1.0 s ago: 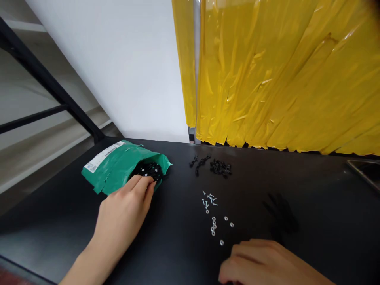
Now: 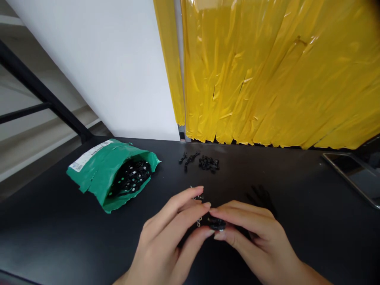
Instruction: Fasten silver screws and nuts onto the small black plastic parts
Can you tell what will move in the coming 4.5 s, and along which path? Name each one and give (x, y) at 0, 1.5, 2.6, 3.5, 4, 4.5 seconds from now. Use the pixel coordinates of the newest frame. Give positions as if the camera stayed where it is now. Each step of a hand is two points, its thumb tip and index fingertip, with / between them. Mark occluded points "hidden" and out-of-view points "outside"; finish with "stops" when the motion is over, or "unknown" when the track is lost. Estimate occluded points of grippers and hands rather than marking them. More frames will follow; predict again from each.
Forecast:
black plastic hinged part: (216, 224) (221, 234) (220, 228) (217, 225) (218, 227) (219, 238)
left hand: (201, 226)/(208, 209) (196, 236)/(211, 237) (201, 234)/(212, 234) (196, 230)/(210, 231) (196, 239)/(211, 238) (167, 227)/(175, 212)
right hand: (215, 233)/(204, 216) (220, 245)/(211, 232) (220, 244)/(213, 228) (223, 233)/(209, 226) (222, 236)/(214, 227) (216, 248)/(208, 244)

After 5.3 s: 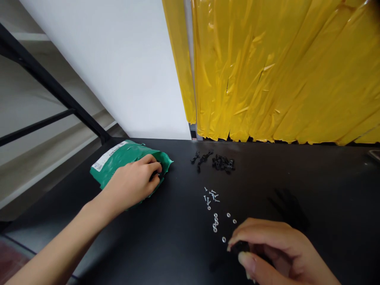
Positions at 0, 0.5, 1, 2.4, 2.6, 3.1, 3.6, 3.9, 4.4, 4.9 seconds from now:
black plastic hinged part: (241, 249) (240, 248) (243, 226) (267, 226) (267, 223) (268, 226) (269, 227) (268, 226) (268, 227) (272, 234)
small silver screw: hidden hidden hidden hidden hidden (260, 221) (263, 227) (263, 229) (262, 230) hidden
left hand: (156, 175)/(158, 176) (160, 169)/(164, 172) (166, 167)/(162, 173) (259, 225)/(267, 233) (256, 222)/(266, 228) (260, 224)/(265, 229) (258, 220)/(264, 232) (259, 225)/(262, 234) (261, 228)/(263, 236) (262, 228)/(260, 230)

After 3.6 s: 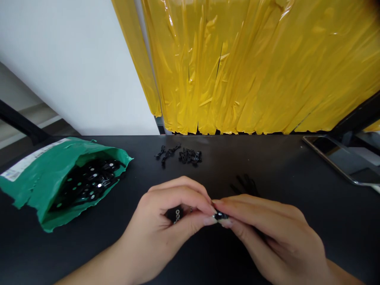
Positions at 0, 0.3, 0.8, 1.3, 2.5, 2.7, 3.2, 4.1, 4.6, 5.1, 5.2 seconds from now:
black plastic hinged part: (220, 215) (221, 214) (219, 215) (222, 222) (216, 200) (218, 200) (214, 194) (214, 192) (224, 185) (224, 191) (222, 190)
left hand: (212, 210)/(215, 221) (213, 215)/(213, 225) (214, 218)/(213, 227) (214, 218)/(210, 221) (203, 202)/(216, 202) (207, 204)/(217, 206) (207, 196)/(209, 199) (197, 198)/(197, 212) (195, 185)/(195, 189) (207, 197)/(209, 192) (213, 202)/(214, 200)
right hand: (229, 220)/(212, 213) (229, 220)/(213, 212) (226, 220)/(212, 212) (228, 224)/(217, 222) (218, 203)/(211, 196) (217, 203)/(212, 198) (214, 202)/(210, 197) (217, 185)/(216, 192) (220, 184)/(218, 187) (218, 182)/(222, 193) (218, 183)/(221, 194)

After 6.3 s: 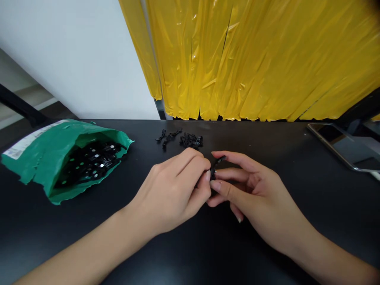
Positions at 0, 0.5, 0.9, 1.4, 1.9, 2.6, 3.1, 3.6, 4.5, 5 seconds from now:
black plastic hinged part: (215, 168) (218, 168) (218, 171) (221, 169) (220, 168) (231, 159) (209, 167) (206, 165) (197, 162) (198, 164)
left hand: (205, 174)/(208, 176) (211, 169)/(212, 177) (209, 165)/(205, 186) (215, 166)/(212, 179) (214, 167)/(211, 179) (203, 162)/(202, 169) (200, 151)/(199, 157) (200, 159)/(191, 155) (200, 168)/(199, 158) (200, 172)/(200, 162)
right hand: (208, 181)/(211, 157) (209, 183)/(215, 164) (209, 185)/(216, 168) (211, 180)/(214, 160) (211, 179)/(215, 160) (223, 169)/(225, 158) (211, 172)/(202, 168) (209, 164)/(203, 168) (204, 169)/(204, 173) (207, 169)/(202, 173)

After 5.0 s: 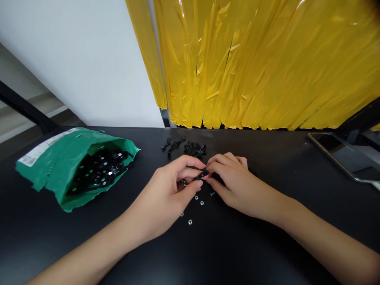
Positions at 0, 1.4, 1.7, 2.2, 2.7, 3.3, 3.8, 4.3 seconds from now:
black plastic hinged part: (203, 173) (209, 179) (211, 179) (215, 184) stops
left hand: (206, 181)/(205, 171) (200, 184)/(204, 175) (205, 186)/(205, 180) (206, 190)/(214, 188) (204, 191)/(214, 189) (206, 192)/(211, 190) (207, 194)/(212, 191) (211, 192)/(216, 187)
right hand: (211, 178)/(207, 181) (210, 185)/(206, 178) (214, 179)/(212, 186) (213, 182)/(211, 188) (213, 181)/(212, 195) (216, 181)/(209, 188) (219, 180)/(214, 196) (219, 177)/(214, 195)

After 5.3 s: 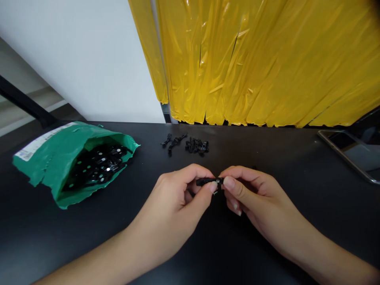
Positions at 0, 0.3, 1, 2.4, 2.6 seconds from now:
right hand: (221, 177)/(213, 185) (219, 177)/(212, 186) (221, 185)/(214, 184) (217, 185)/(209, 180) (217, 185)/(208, 179)

